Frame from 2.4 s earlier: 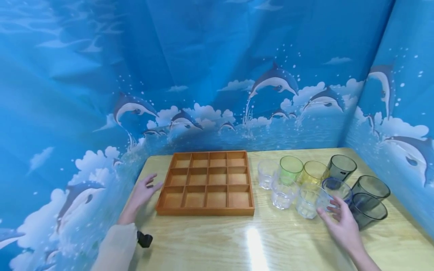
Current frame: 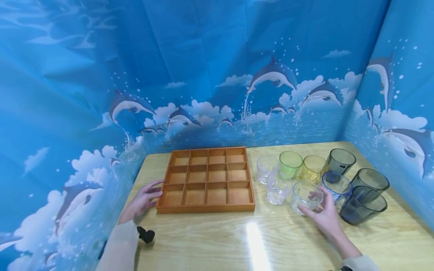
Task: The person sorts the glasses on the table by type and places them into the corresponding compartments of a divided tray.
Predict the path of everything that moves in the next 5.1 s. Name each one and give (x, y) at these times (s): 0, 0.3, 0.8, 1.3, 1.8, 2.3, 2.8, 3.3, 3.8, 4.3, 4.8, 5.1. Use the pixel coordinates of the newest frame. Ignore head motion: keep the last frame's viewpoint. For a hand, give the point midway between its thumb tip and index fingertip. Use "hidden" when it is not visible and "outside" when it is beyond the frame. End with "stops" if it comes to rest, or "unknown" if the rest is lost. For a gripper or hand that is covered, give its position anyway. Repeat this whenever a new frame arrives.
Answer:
clear faceted glass: (306, 198) (307, 198) (312, 193) (311, 180) (298, 170) (280, 162) (261, 156) (248, 149) (239, 145) (237, 144) (236, 145) (235, 148)
right hand: (310, 197) (310, 197) (316, 193) (315, 180) (304, 167) (285, 158) (265, 153) (251, 146) (241, 141) (238, 140) stops

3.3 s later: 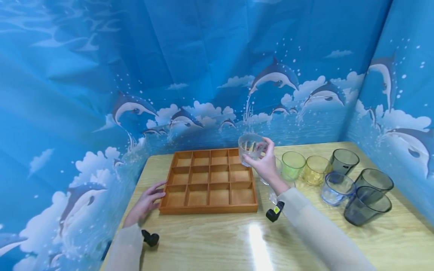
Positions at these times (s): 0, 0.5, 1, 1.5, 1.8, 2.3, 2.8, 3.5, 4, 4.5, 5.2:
clear faceted glass: (251, 150) (242, 146) (239, 145) (238, 146) (237, 149) (235, 151) (235, 152) stops
right hand: (253, 146) (243, 142) (240, 140) (238, 140) (237, 142) (236, 146) (238, 147) (244, 150) (243, 152) (245, 155) (259, 158)

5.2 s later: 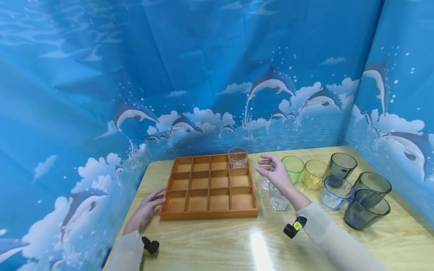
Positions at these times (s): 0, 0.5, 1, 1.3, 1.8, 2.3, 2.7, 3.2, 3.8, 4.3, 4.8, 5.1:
pale pink faceted glass: (279, 196) (279, 196) (279, 196) (279, 196) (279, 196) (281, 193) (281, 194) (281, 193) (280, 196) (278, 195) (272, 193) (267, 190)
right hand: (258, 162) (274, 163) (289, 170) (296, 178) (290, 189) (285, 190) (283, 190) (283, 191) (283, 192) (280, 192) (275, 191) (270, 188)

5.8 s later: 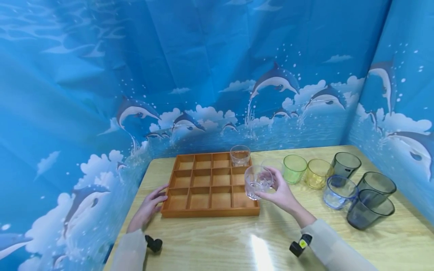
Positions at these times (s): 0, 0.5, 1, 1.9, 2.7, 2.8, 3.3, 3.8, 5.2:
pale pink faceted glass: (258, 183) (251, 178) (245, 173) (232, 166) (226, 163) (226, 162) (226, 160) (224, 159) (218, 154)
right hand: (261, 181) (254, 175) (247, 170) (234, 164) (228, 160) (228, 159) (229, 157) (226, 155) (218, 151)

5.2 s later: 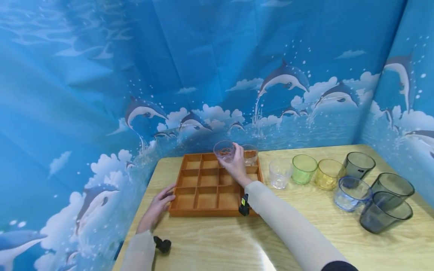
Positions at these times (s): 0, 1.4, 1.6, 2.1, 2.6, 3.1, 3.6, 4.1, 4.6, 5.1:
right hand: (225, 150) (225, 152) (227, 153) (232, 154) (236, 158) (245, 159) (255, 165) (266, 171) (281, 175) (294, 172)

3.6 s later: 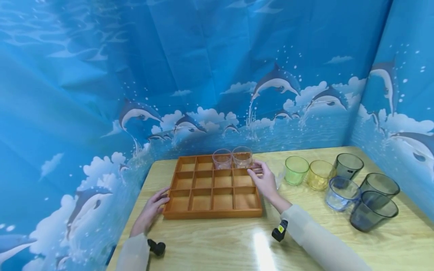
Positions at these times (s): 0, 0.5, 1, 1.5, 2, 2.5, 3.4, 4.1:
right hand: (249, 166) (260, 172) (275, 175) (287, 173) (281, 174) (276, 173) (269, 169) (266, 172)

